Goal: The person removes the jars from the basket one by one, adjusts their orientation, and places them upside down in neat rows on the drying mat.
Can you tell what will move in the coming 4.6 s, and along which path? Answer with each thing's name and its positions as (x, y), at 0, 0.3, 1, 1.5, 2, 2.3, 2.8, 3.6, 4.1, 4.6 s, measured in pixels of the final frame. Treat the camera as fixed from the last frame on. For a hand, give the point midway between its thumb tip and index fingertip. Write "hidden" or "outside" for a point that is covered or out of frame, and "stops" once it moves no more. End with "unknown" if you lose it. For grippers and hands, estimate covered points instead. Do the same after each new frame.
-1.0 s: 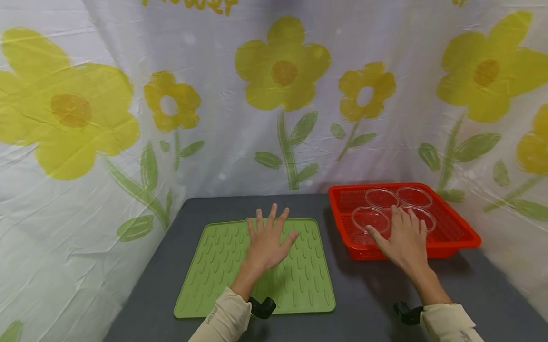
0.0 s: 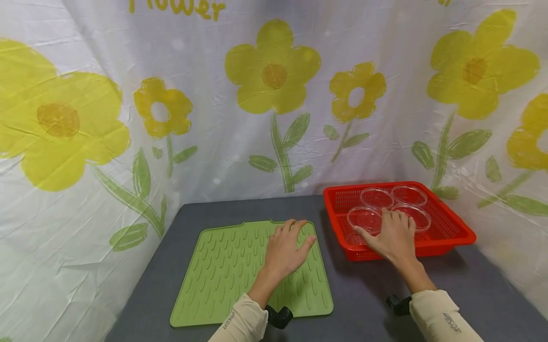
clear plastic jar: (361, 229) (361, 229) (361, 228) (365, 222) (369, 214) (368, 211) (350, 215) (326, 225) (316, 226) (315, 226)
left hand: (306, 228) (306, 229) (309, 231) (312, 231) (314, 231) (313, 230) (313, 224) (317, 225) (308, 226) (299, 223)
right hand: (364, 218) (363, 219) (360, 221) (365, 213) (368, 206) (368, 203) (349, 206) (324, 219) (327, 224) (321, 231)

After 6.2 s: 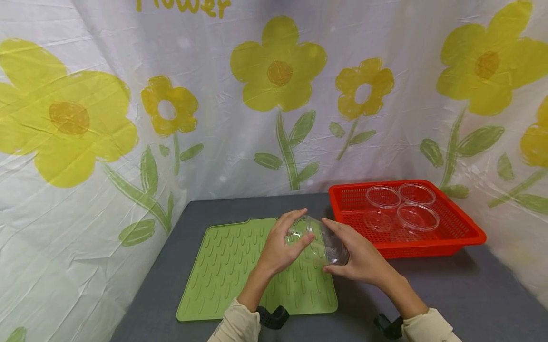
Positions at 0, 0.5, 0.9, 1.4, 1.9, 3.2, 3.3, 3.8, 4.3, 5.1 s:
clear plastic jar: (317, 240) (314, 240) (314, 237) (313, 236) (313, 236) (314, 241) (314, 241) (310, 240) (303, 237) (299, 237)
left hand: (305, 221) (300, 220) (288, 219) (285, 218) (285, 217) (309, 240) (309, 241) (305, 240) (294, 236) (289, 237)
right hand: (317, 244) (317, 243) (326, 232) (328, 228) (328, 228) (314, 232) (313, 232) (314, 230) (310, 232) (302, 233)

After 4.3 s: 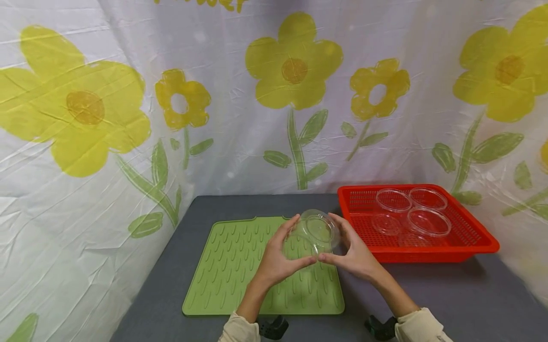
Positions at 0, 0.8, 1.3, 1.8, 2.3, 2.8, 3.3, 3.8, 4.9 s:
clear plastic jar: (312, 237) (308, 236) (309, 237) (295, 236) (262, 228) (241, 226) (236, 225) stops
left hand: (303, 236) (298, 236) (272, 228) (234, 248) (228, 268) stops
right hand: (319, 233) (311, 233) (310, 231) (295, 228) (262, 220) (241, 217) (235, 218) (235, 218) (255, 222)

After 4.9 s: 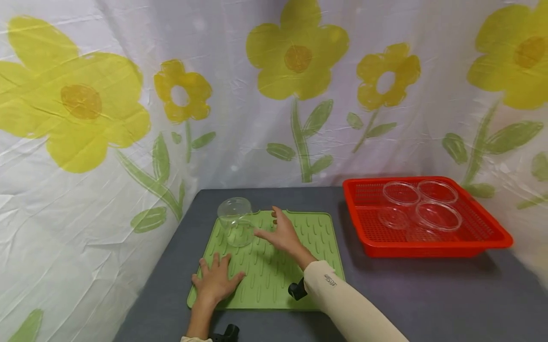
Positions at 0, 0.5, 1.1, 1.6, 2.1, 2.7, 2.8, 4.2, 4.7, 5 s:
right hand: (259, 217) (281, 218) (297, 211) (331, 210) (354, 211) (381, 210) (391, 209) (430, 213) stops

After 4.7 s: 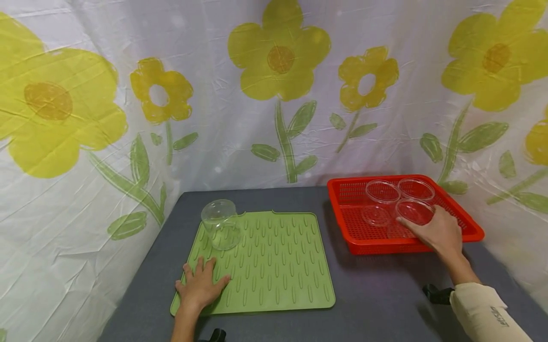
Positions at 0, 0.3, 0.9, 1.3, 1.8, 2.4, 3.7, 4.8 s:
clear plastic jar: (409, 221) (411, 220) (415, 218) (414, 214) (410, 210) (390, 206) (324, 210) (302, 216)
left hand: (218, 265) (218, 265) (218, 266) (218, 265) (219, 254) (246, 245) (309, 210) (293, 209)
right hand: (411, 213) (412, 211) (417, 208) (415, 202) (409, 197) (388, 194) (323, 201) (312, 216)

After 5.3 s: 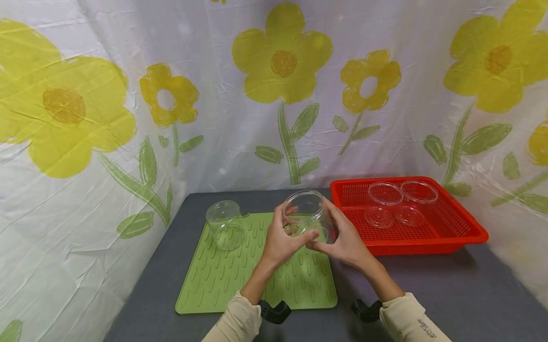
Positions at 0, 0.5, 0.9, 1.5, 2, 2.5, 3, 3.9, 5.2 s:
clear plastic jar: (307, 219) (311, 222) (308, 229) (309, 236) (308, 235) (305, 233) (308, 234) (308, 242) (303, 239)
left hand: (298, 213) (299, 216) (301, 213) (306, 219) (297, 216) (286, 213) (286, 213) (304, 244) (296, 242)
right hand: (309, 219) (310, 222) (309, 231) (307, 236) (311, 236) (313, 235) (312, 237) (311, 243) (313, 237)

